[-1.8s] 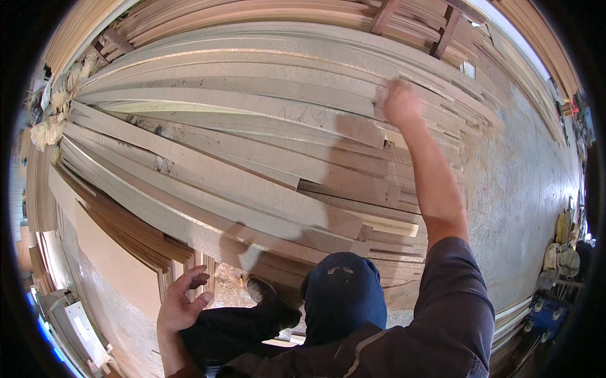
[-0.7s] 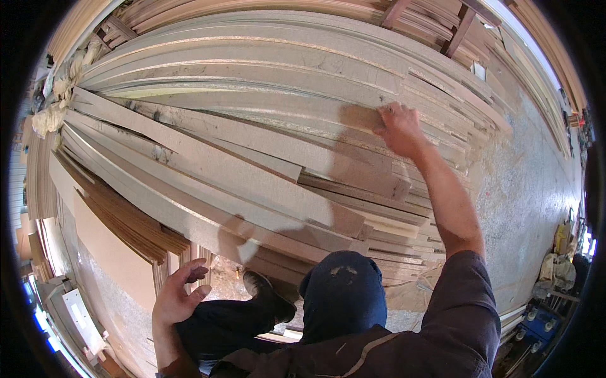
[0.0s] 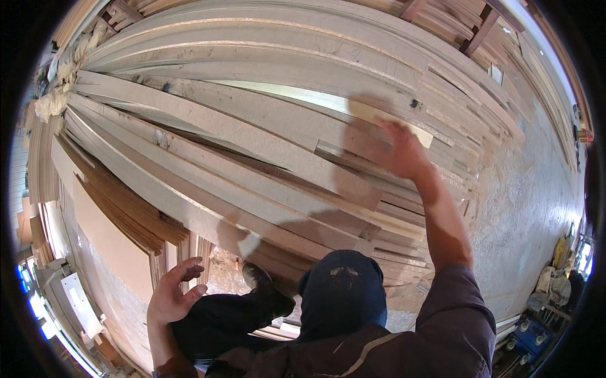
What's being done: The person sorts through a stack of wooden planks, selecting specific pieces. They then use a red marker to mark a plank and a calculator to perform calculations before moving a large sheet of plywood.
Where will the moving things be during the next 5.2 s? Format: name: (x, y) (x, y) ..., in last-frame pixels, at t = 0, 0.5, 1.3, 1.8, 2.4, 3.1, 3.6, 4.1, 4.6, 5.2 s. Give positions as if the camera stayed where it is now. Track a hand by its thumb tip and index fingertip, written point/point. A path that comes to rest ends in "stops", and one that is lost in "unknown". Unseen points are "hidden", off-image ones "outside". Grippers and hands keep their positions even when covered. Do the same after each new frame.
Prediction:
long beige board strip: (241, 135) (247, 120) (247, 120) hidden hidden hidden hidden hidden hidden hidden
long grey-beige board strip: hidden hidden (254, 54) (236, 43) (234, 73) (253, 96) hidden hidden hidden hidden
long grey-beige board strip: hidden hidden (224, 171) (224, 171) (224, 171) (224, 171) (253, 178) (277, 127) (256, 120) hidden
long beige board strip: hidden hidden hidden hidden hidden hidden hidden (267, 199) (267, 199) (196, 158)
left hand: (206, 290)/(198, 260) (207, 288)/(201, 258) (208, 287)/(200, 255) (208, 295)/(200, 261) (210, 295)/(203, 261) (219, 288)/(214, 257) (279, 201)/(283, 177) (282, 143)/(281, 112) (282, 188)/(284, 157) (230, 136)/(201, 128)
right hand: (377, 147)/(382, 116) (398, 77)/(410, 60) (326, 131)/(333, 99) (353, 46)/(372, 29) (372, 94)/(369, 70) (366, 145)/(371, 127) (349, 239)/(359, 226) (409, 173)/(412, 168) (388, 155)/(399, 141) (411, 208)/(418, 211)

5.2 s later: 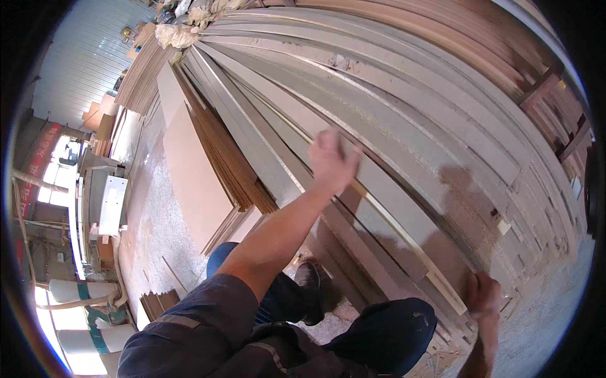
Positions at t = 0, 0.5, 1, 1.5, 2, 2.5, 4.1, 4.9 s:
long beige board strip: (336, 151) (340, 157) (380, 100) (383, 82) stops
long beige board strip: (298, 175) (298, 175) (298, 175) (311, 192) (337, 170) (348, 161) (373, 204) (332, 102)
left hand: (362, 149)/(338, 130) (334, 134)/(342, 141) (374, 86)/(379, 96) (324, 227)/(346, 208) (337, 177)/(351, 168) (360, 181)/(375, 167) (367, 207)/(394, 194) (357, 124)/(364, 119)
right hand: (471, 277)/(474, 284) (473, 306)/(476, 312) (504, 252)/(505, 262) (400, 294)/(408, 276) (459, 319)/(473, 296) (467, 316)/(481, 308) (449, 305)/(465, 280) (463, 314)/(481, 304)

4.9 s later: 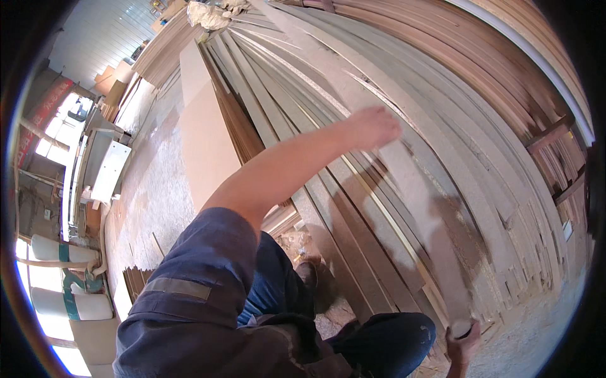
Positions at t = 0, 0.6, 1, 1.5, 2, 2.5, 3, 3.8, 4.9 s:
long beige board strip: (369, 113) (406, 110) (406, 110) (406, 110) hidden hidden hidden hidden hidden
long beige board strip: (294, 184) (298, 200) (315, 192) (332, 175) (383, 109) (401, 98) (401, 98) (401, 98) hidden
long beige board strip: hidden hidden hidden hidden (304, 183) (315, 190) (319, 191) (352, 164) (405, 103)
left hand: (383, 137)/(389, 135) (321, 214)/(306, 217) (337, 205)/(323, 218) (336, 172)/(338, 180) (389, 118)/(389, 123) (333, 204)/(308, 207) (340, 194)/(322, 203) (361, 162)/(358, 168) (338, 195)/(315, 191)
right hand: (450, 329)/(467, 321) (438, 293)/(449, 278) (393, 304)/(392, 290) (422, 341)/(438, 327) (464, 312)/(482, 290) (410, 309)/(418, 295) (384, 302)/(397, 283) (439, 337)/(459, 316) (373, 299)/(389, 275)

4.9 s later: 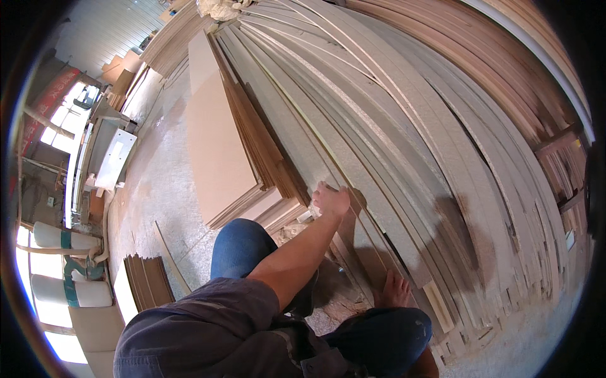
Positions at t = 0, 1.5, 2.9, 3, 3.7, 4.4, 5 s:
long beige board strip: (358, 180) (362, 187) (407, 132) (424, 125) (464, 184) hidden hidden
long beige board strip: hidden (328, 178) (328, 178) (328, 178) (345, 206) (352, 167) (446, 157)
left hand: (343, 189)/(319, 185) (376, 199)/(378, 198) (412, 116)/(411, 120) (421, 104)/(420, 110) (354, 205)/(355, 205) (362, 163)/(367, 165) (370, 143)/(363, 141)
right hand: (374, 296)/(391, 273) (400, 292)/(417, 272) (458, 332)/(484, 316) (469, 325)/(495, 309) (385, 309)/(413, 285) (436, 346)/(456, 334) (487, 287)/(506, 276)

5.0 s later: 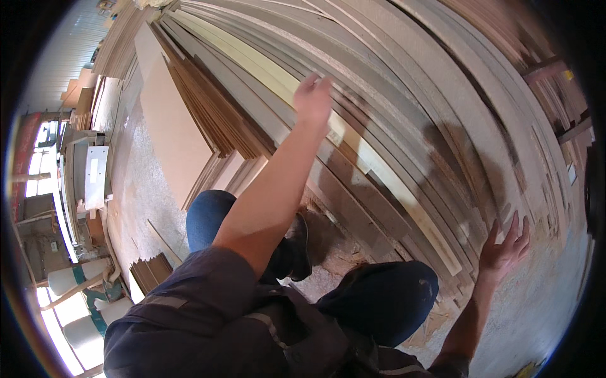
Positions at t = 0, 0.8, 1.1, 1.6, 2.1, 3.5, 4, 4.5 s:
long beige board strip: (289, 137) (295, 128) (322, 128) (388, 55) (435, 100) hidden hidden hidden
long beige board strip: hidden hidden hidden hidden (300, 169) (375, 54) (430, 99) (430, 99)
long beige board strip: hidden hidden hidden hidden (315, 157) (315, 157) (305, 137) (304, 117)
left hand: (327, 78)/(320, 77) (301, 116)/(310, 123) (315, 117)/(324, 126) (357, 43)/(362, 48) (309, 170)/(302, 176) (353, 27)/(362, 34) (316, 135)/(303, 136) (298, 105)/(305, 107)
right hand: (491, 226)/(511, 214) (444, 298)/(457, 283) (456, 289)/(468, 285) (474, 263)/(493, 259) (447, 242)/(459, 233) (480, 273)/(498, 268) (393, 240)/(407, 215) (432, 266)/(446, 247)

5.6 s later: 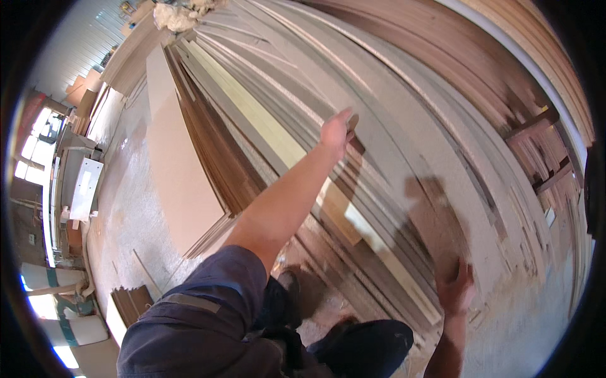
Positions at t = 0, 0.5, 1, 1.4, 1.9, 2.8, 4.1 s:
long beige board strip: (360, 123) (296, 70) (296, 70) (296, 70) hidden hidden hidden
left hand: (348, 109)/(348, 113) (251, 291)/(249, 286) outside/(214, 377) (143, 342)/(156, 342) unknown
right hand: (441, 273)/(459, 254) (356, 345)/(369, 329) outside outside/(293, 367) (68, 254)/(82, 244) (99, 103)/(108, 98) (56, 80)/(56, 85)

